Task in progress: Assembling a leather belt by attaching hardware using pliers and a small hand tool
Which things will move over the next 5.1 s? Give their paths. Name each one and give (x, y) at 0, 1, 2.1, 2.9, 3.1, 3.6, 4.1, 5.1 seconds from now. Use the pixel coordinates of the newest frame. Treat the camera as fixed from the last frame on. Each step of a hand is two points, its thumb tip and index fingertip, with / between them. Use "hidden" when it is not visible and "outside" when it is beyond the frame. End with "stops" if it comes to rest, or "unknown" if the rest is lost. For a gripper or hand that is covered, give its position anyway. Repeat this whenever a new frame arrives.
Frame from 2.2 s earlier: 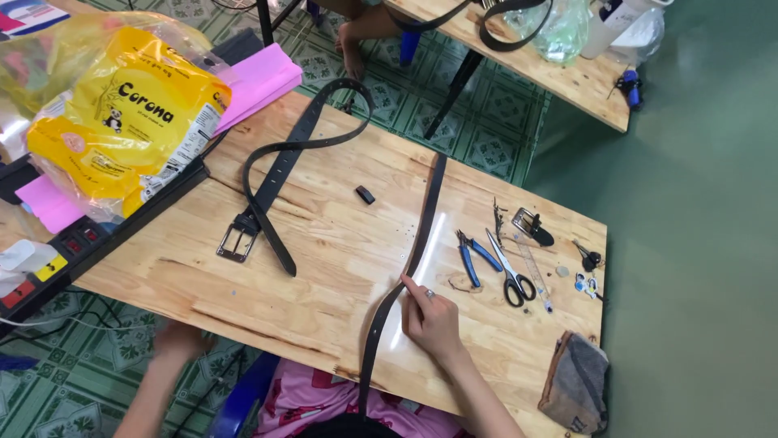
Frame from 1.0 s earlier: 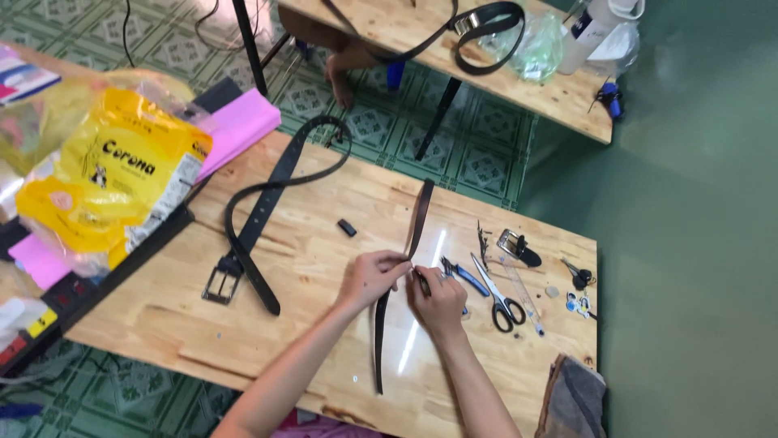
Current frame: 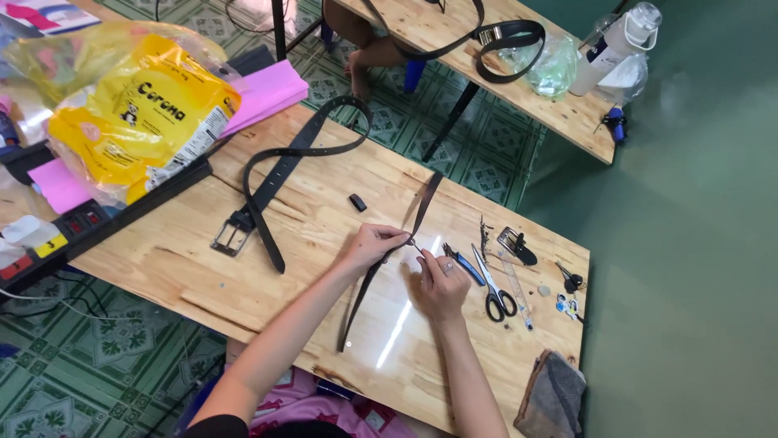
dark leather strap without buckle: (399, 242) (399, 245) (402, 237) (402, 236) (405, 235) (407, 240) (413, 254) (407, 237)
left hand: (408, 239)/(407, 234) (408, 241)/(407, 234) (409, 245)/(409, 231) (403, 238)/(410, 232) (406, 236)/(412, 232) (410, 241)/(415, 237) (415, 253)/(419, 250) (408, 236)/(413, 227)

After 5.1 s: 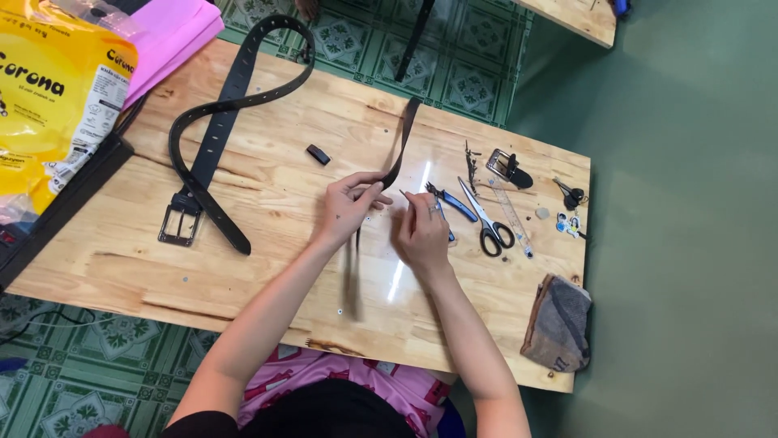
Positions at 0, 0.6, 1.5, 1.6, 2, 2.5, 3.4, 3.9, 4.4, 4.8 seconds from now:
left hand: (381, 185)/(385, 174) (384, 186)/(388, 177) (388, 197)/(393, 192) (388, 196)/(392, 192) (387, 196)/(391, 192) (383, 197)/(383, 180) (383, 195)/(385, 180) (386, 195)/(386, 184) (385, 196)/(388, 187) (378, 194)/(380, 182)
right hand: (412, 205)/(405, 195) (404, 204)/(400, 197) stops

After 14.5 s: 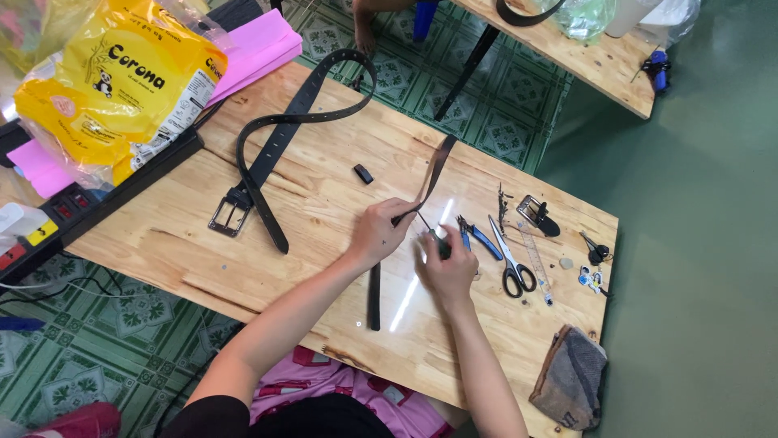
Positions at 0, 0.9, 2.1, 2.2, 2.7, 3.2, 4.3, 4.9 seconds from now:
dark leather strap without buckle: (404, 214) (406, 216) (423, 230) (414, 221) (404, 212) (397, 202) (406, 210) (406, 217)
left hand: (413, 214)/(421, 204) (415, 215)/(423, 207) (430, 231)/(440, 221) (422, 221)/(431, 211) (409, 214)/(415, 205) (402, 205)/(408, 198) (416, 218)/(418, 203) (414, 216)/(425, 210)
right hand: (428, 235)/(436, 229) (428, 237)/(431, 232) (440, 236)/(429, 240) (438, 237)/(427, 241) (421, 239)/(423, 239) (431, 240)/(433, 240) (434, 239)/(440, 231) (433, 240)/(429, 241)

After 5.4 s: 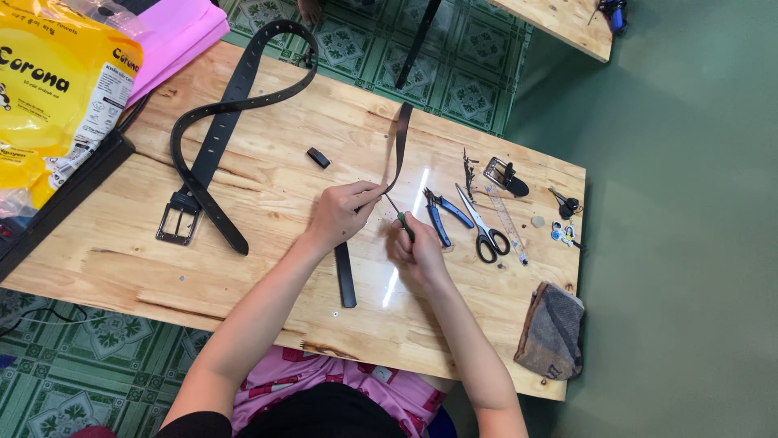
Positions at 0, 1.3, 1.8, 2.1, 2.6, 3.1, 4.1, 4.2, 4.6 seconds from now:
dark leather strap without buckle: (371, 200) (370, 197) (369, 196) (357, 181) (367, 186) (371, 199) (370, 197) (370, 199) (365, 195)
left hand: (375, 195)/(386, 191) (376, 203)/(377, 176) (373, 195)/(377, 178) (367, 183)/(366, 166) (378, 185)/(378, 177) (373, 182)/(380, 185) (372, 185)/(383, 186) (373, 185)/(382, 189) (374, 185)/(374, 193)
right hand: (406, 213)/(390, 227) (389, 222)/(398, 223) (402, 214)/(396, 244) (415, 212)/(402, 240) (398, 212)/(400, 211) (399, 217)/(404, 210) stops

